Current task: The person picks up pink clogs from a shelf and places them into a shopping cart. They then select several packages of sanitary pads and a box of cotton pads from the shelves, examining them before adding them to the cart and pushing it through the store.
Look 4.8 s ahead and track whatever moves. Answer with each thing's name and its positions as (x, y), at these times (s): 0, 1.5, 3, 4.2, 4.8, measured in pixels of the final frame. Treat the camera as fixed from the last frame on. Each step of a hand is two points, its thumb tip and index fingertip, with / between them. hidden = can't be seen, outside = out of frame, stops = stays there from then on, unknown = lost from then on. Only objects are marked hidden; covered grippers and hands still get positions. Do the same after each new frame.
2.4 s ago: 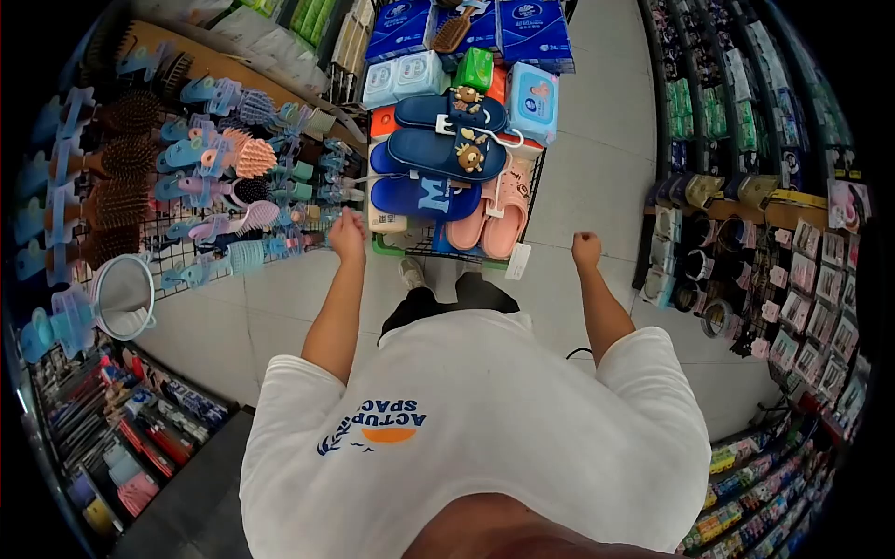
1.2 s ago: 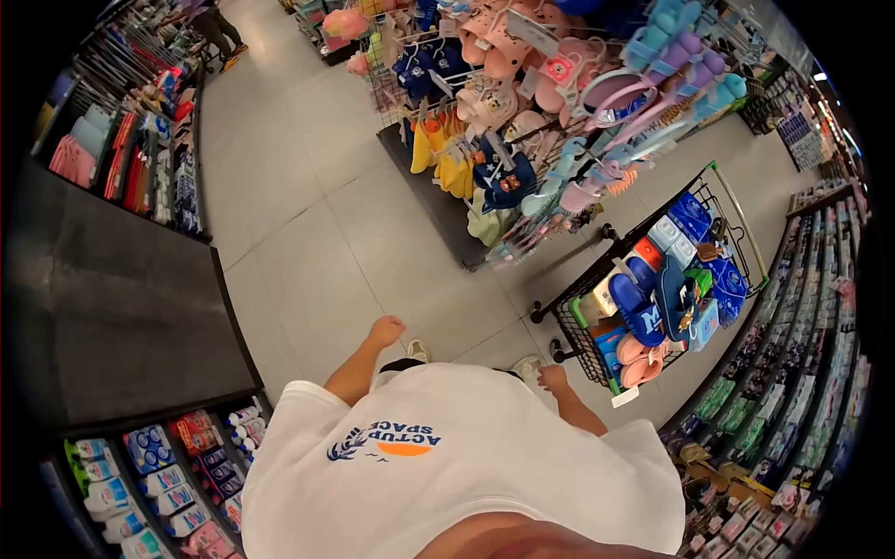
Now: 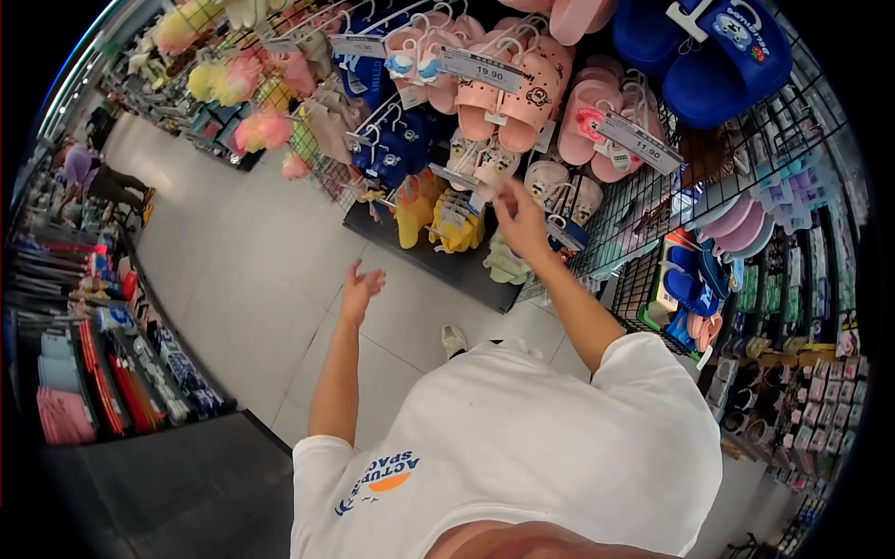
pair of pink clogs on a white hanger: (512, 87) (499, 93) (548, 363) (722, 426) (765, 357)
left hand: (377, 271)/(364, 260) (445, 119)/(449, 114) (505, 330)/(517, 329) (699, 404)/(705, 397) (739, 355)/(740, 343)
right hand: (499, 199)/(504, 182) (540, 46)/(549, 53) (604, 378)/(603, 381) (753, 444)/(747, 444) (795, 354)/(790, 353)

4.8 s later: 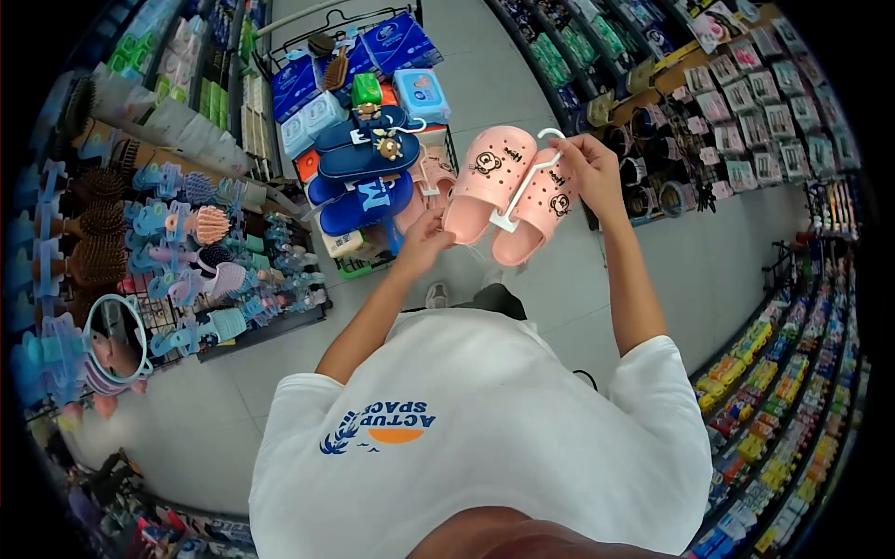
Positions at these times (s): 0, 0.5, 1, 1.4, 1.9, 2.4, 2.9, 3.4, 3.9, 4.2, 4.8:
shopping cart with green trim: (364, 140) (364, 140) (364, 140) (364, 140) (364, 140) (364, 140) (368, 136) (365, 146) (371, 146) (386, 145) (422, 131)
pair of pink clogs on a white hanger: (512, 193) (435, 88) (391, 75) stops
left hand: (454, 235)/(452, 210) (410, 138)/(397, 131) (374, 115)/(365, 114) (379, 102)/(365, 102) (402, 120)/(384, 110) (379, 283)/(345, 291) (368, 270)/(339, 273) (347, 274)/(335, 271) (361, 276)/(352, 272) (400, 269)/(385, 271) (488, 238)/(482, 239)
right hand: (565, 143)/(557, 148) (445, 31)/(443, 39) (383, 29)/(386, 36) (380, 38)/(384, 43) (416, 27)/(419, 30) (495, 185)/(496, 175) (492, 228)/(483, 222) (470, 245)/(461, 242) (480, 228)/(471, 229) (507, 202)/(502, 210) (560, 145)/(554, 150)

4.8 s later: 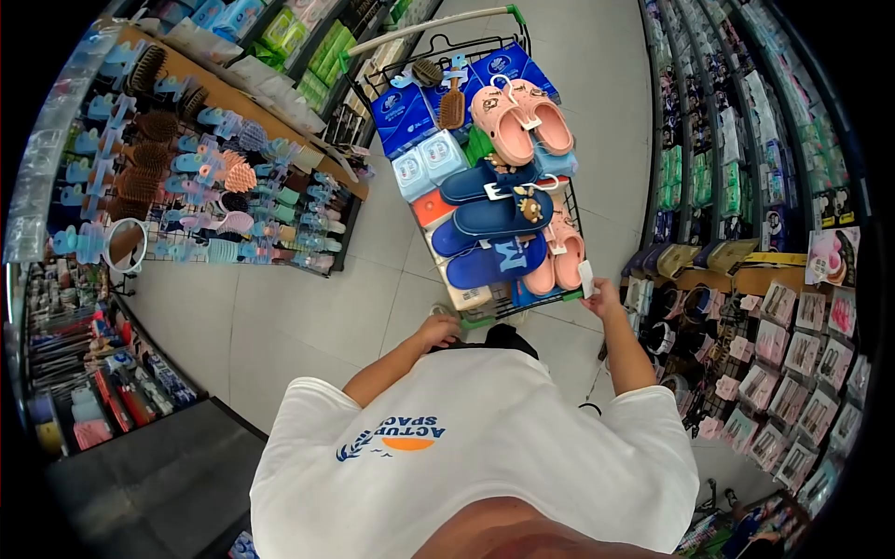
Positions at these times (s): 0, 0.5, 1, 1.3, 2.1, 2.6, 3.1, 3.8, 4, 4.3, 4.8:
shopping cart with green trim: (482, 182) (511, 175) (534, 171) (549, 160) (571, 149) (574, 138) (586, 120) (588, 97) stops
left hand: (454, 325)/(454, 320) (420, 316)/(418, 313) (426, 259)/(422, 249) (419, 202)/(410, 194) (423, 99)/(424, 118) (426, 87)/(436, 100) (451, 60)/(455, 72) (489, 39)/(483, 48) (491, 38)/(485, 46) stops
right hand: (593, 278)/(586, 278) (621, 291)/(608, 295) (627, 297)/(622, 296) (653, 276)/(645, 284) (692, 224)/(688, 242) (697, 193)/(686, 208) (702, 158)/(700, 184) (702, 126)/(700, 151) (698, 128)/(704, 150) stops

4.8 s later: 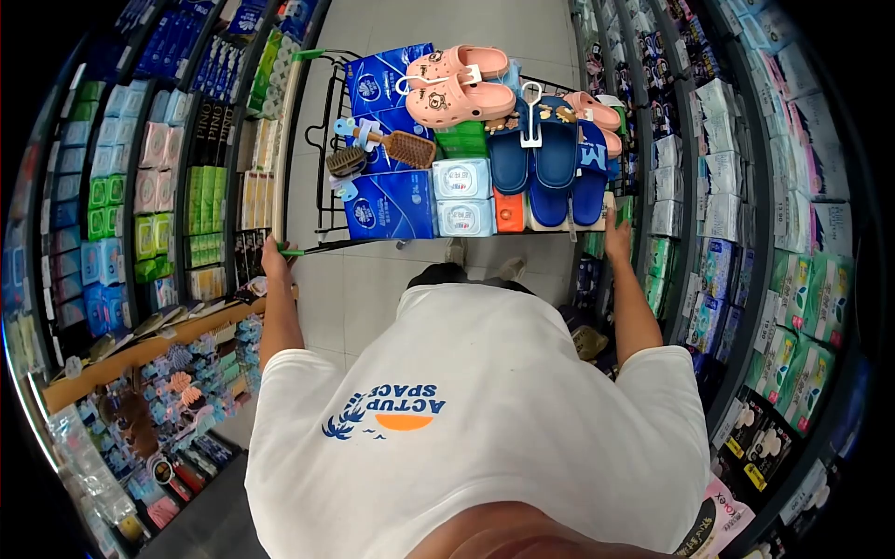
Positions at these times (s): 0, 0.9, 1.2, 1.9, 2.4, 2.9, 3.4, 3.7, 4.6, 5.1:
shopping cart with green trim: (464, 154) (462, 149) (464, 138) (479, 143) stops
green pack of sanitary pads: (829, 298) (829, 298) (829, 298) (829, 298) (831, 300) (833, 304) (822, 255) (665, 171) (349, 99) (361, 65)
left hand: (269, 236)/(275, 234) (268, 216)/(274, 217) (350, 122)/(335, 111) (821, 286)/(835, 243) (852, 291)/(842, 258) (848, 284)/(840, 271) (816, 210)/(812, 210) (634, 132)/(637, 136) (336, 100)/(335, 104) (352, 69)/(350, 72)
right hand: (609, 210)/(629, 218) (607, 211)/(622, 223) (611, 224)/(624, 227) (799, 338)/(817, 357) (803, 317)/(823, 347) (797, 313)/(820, 334) (773, 306)/(804, 312) (651, 205)/(715, 196) (358, 95)/(369, 88) (371, 62)/(383, 60)

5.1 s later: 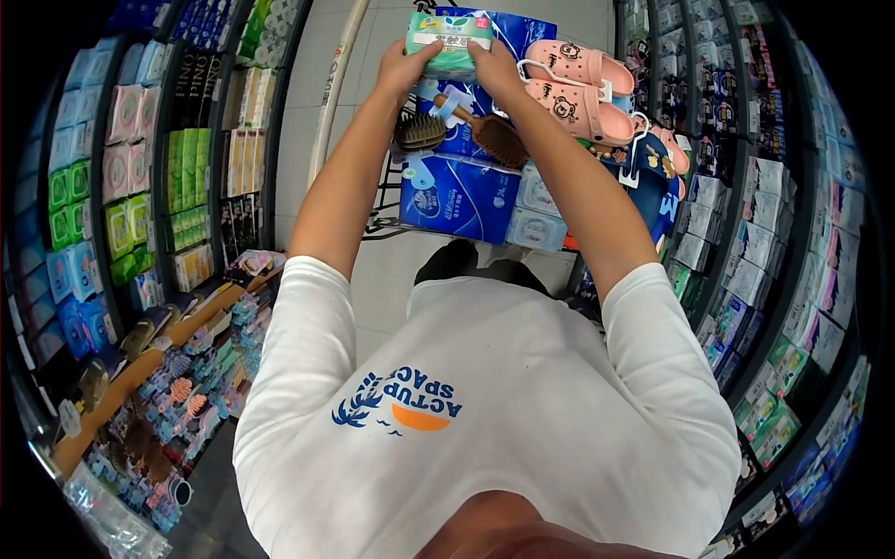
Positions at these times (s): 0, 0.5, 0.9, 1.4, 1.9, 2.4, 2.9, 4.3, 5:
green pack of sanitary pads: (778, 433) (778, 433) (778, 433) (778, 433) (775, 435) (774, 428) (786, 408) (467, 129) (466, 121)
left hand: (441, 45)/(427, 43) (439, 57)/(426, 52) (534, 103)/(524, 71) (750, 324)/(768, 309) (772, 442)/(794, 430) (773, 437)/(787, 426) (782, 418)/(798, 404) (469, 154)/(457, 153) (466, 155)/(465, 161)
right hand: (469, 43)/(475, 40) (463, 57)/(491, 43) (546, 157)/(545, 143) (743, 380)/(745, 372) (748, 450)/(750, 463) (751, 437)/(756, 447) (753, 431)/(762, 440) (494, 116)/(486, 93) (484, 104)/(484, 84)

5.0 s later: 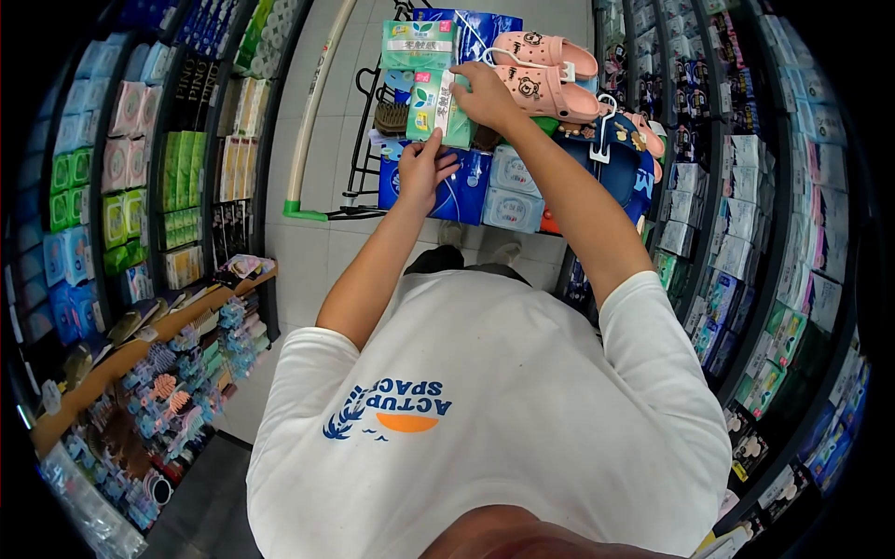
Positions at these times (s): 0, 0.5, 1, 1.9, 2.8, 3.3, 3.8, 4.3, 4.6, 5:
shopping cart with green trim: (510, 133) (510, 133) (495, 142) (505, 123) (518, 95) (492, 69) (490, 47) (494, 22) (493, 9) outside
left hand: (436, 132)/(438, 141) (309, 164)/(313, 163) (284, 178)/(261, 177) (305, 194)/(296, 195) (311, 130)/(303, 128) (314, 73)/(306, 76) (320, 33)/(305, 35) outside outside outside
right hand: (452, 85)/(453, 69) (626, 165)/(633, 157) (595, 265)/(603, 263) (588, 237)/(585, 230) (595, 182)/(597, 183) (597, 131)/(598, 134) (594, 90)/(591, 98) (590, 56)/(597, 72) (588, 36)/(594, 52) (584, 8)/(587, 22)

